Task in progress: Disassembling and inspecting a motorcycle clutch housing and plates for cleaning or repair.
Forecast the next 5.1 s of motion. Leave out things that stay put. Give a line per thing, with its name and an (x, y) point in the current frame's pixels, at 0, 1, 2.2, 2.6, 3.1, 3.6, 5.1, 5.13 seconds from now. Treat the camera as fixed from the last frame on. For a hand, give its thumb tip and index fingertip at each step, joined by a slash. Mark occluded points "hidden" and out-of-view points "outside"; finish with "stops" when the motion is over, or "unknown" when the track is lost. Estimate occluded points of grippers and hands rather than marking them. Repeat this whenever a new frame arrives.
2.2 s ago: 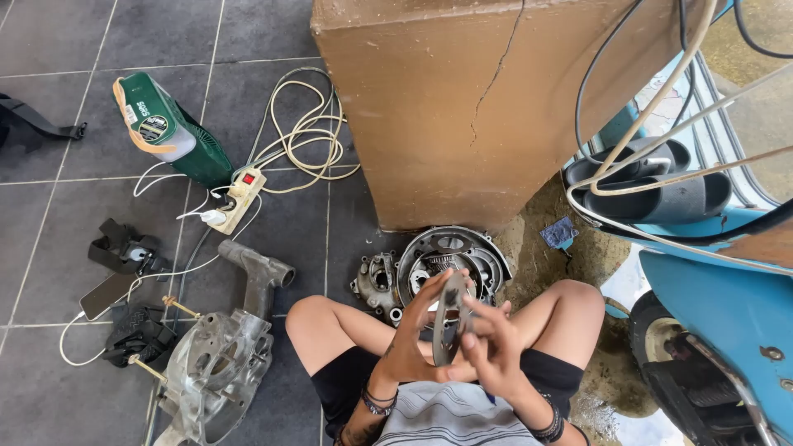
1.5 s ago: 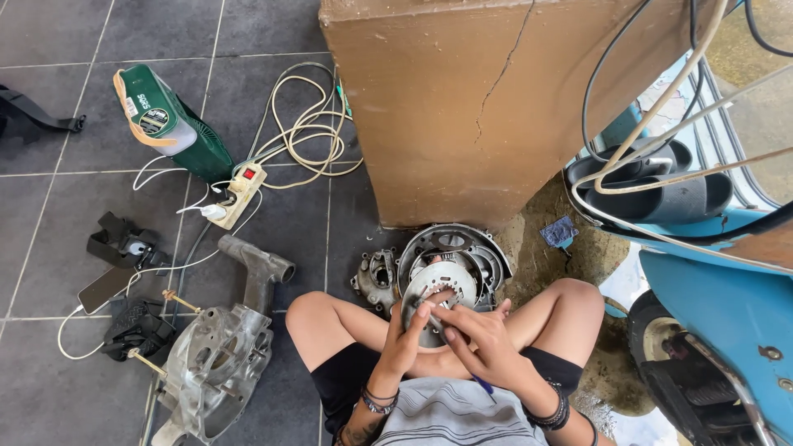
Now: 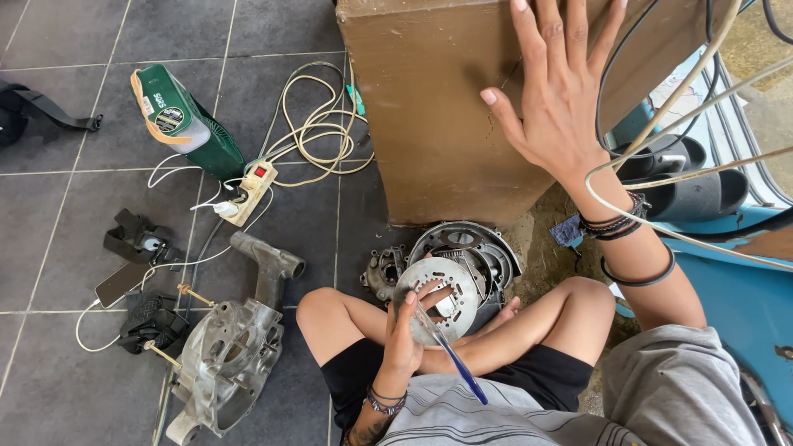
round slotted metal clutch plate: (436, 300) (431, 302) (436, 304) (437, 305) (419, 296) (448, 299) (452, 315) (453, 315)
blue and clear toothbrush: (450, 353) (444, 354) (451, 356) (451, 357) (449, 343) (472, 324) (499, 340) (503, 346)
left hand: (412, 296)/(424, 280) (405, 299)/(419, 283) (412, 299)/(422, 279) (411, 300)/(423, 278) (396, 297)/(416, 274) (434, 305)/(441, 280) (409, 318)/(464, 287) (409, 318)/(461, 287)

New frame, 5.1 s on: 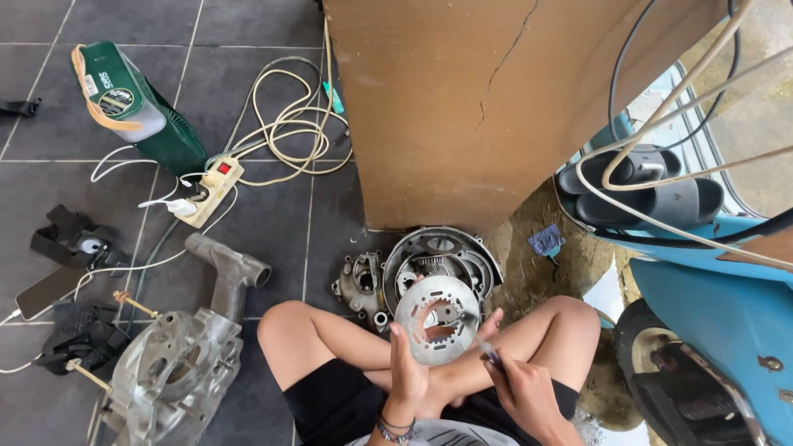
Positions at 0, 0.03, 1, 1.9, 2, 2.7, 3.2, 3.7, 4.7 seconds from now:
round slotted metal clutch plate: (437, 320) (438, 320) (424, 325) (432, 319) (430, 316) (424, 312) (445, 305) (440, 312) (432, 311)
blue and clear toothbrush: (484, 348) (489, 355) (593, 426) (500, 385) (492, 367) (467, 337) (480, 316) (470, 325) (460, 318)
left hand: (389, 323)/(451, 289) (389, 323)/(448, 288) (378, 320)/(464, 301) (387, 326)/(412, 301) (387, 326)/(411, 301) (384, 320)/(419, 295) (408, 322)/(446, 275) (434, 357)/(432, 270) (403, 342)/(427, 264)
right hand: (500, 377)/(497, 359) (502, 378)/(499, 362) (538, 392)/(528, 381) (491, 380)/(485, 369) (490, 380)/(482, 365) (471, 370)/(473, 353) (483, 358)/(490, 325) (475, 370)/(476, 334) (466, 365)/(464, 333)

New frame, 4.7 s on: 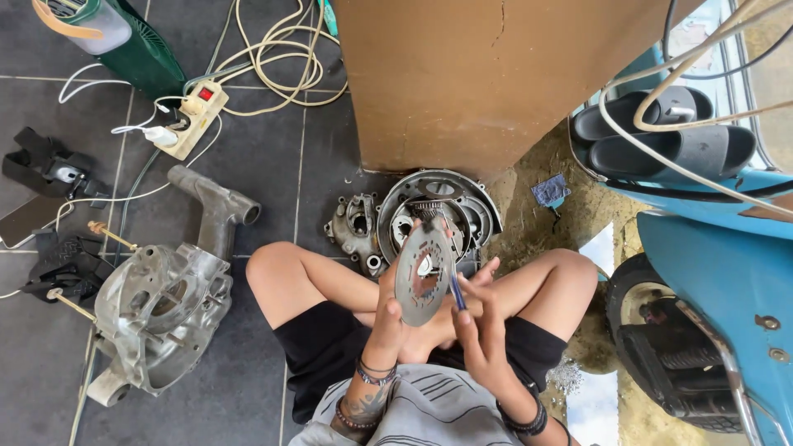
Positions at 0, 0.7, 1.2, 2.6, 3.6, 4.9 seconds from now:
round slotted metal clutch plate: (425, 271) (428, 271) (432, 273) (418, 281) (440, 291) (445, 304)
blue and clear toothbrush: (452, 276) (445, 318) (454, 280) (449, 304) (454, 304) (471, 318)
left hand: (393, 304)/(421, 220) (402, 309)/(426, 221) (407, 304)/(429, 220) (393, 325)/(430, 236) (426, 336)/(445, 237) (421, 343)/(463, 251)
right hand: (457, 323)/(456, 291) (455, 344)/(457, 314) (458, 329)/(459, 301) (460, 342)/(460, 320) (461, 330)/(464, 295) (467, 332)/(476, 309)

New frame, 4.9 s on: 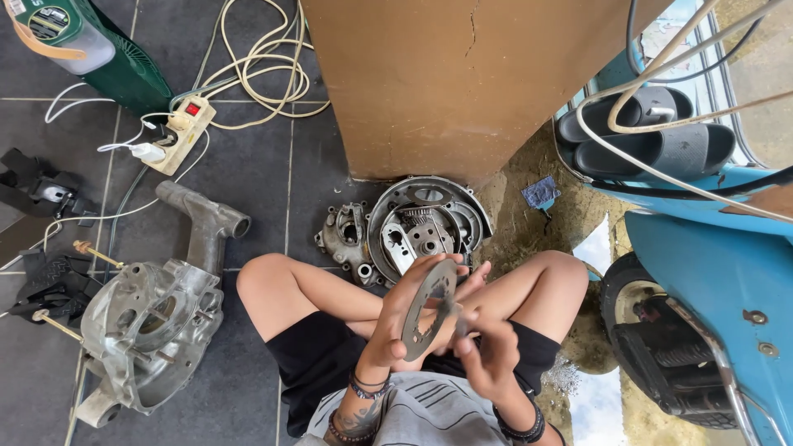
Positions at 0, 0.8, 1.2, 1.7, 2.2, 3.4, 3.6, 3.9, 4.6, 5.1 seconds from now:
round slotted metal clutch plate: (429, 310) (418, 300) (414, 301) (429, 315) (425, 302) (419, 300) (422, 308) (427, 312) stops
blue and clear toothbrush: (460, 325) (435, 328) (432, 333) (455, 303) (437, 339) (439, 317) (442, 326) (455, 304) stops
left hand: (405, 349)/(446, 258) (405, 345)/(432, 249) (400, 346)/(429, 250) (408, 357)/(440, 257) (410, 345)/(438, 253) (403, 340)/(436, 251) (401, 344)/(439, 256) (404, 350)/(443, 258) (414, 353)/(445, 258) (410, 360)/(448, 262)
right hand: (456, 339)/(464, 316) (438, 348)/(439, 304) (438, 350)/(438, 313) (451, 327)/(459, 291) (442, 346)/(442, 311) (443, 337)/(440, 304) (449, 340)/(449, 307) (455, 328)/(454, 293) (459, 326)/(461, 289) (457, 329)/(462, 292)

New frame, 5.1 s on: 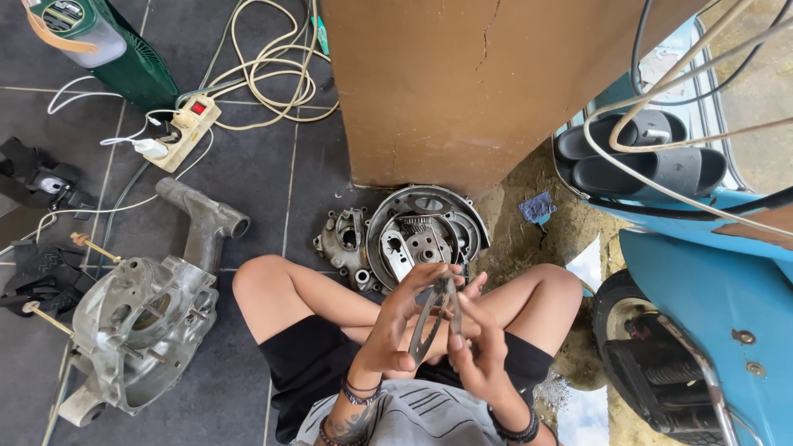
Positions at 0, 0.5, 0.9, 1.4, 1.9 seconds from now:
blue and clear toothbrush: (455, 312) (438, 346) (437, 341) (430, 344) (457, 310)
left hand: (411, 364)/(450, 269) (406, 359)/(444, 268) (399, 359)/(441, 266) (395, 357)/(435, 263) (408, 362)/(447, 266)
right hand: (455, 337)/(461, 299) (443, 358)/(450, 321) (440, 359)/(445, 320) (434, 360)/(437, 325) (452, 335)/(461, 298)

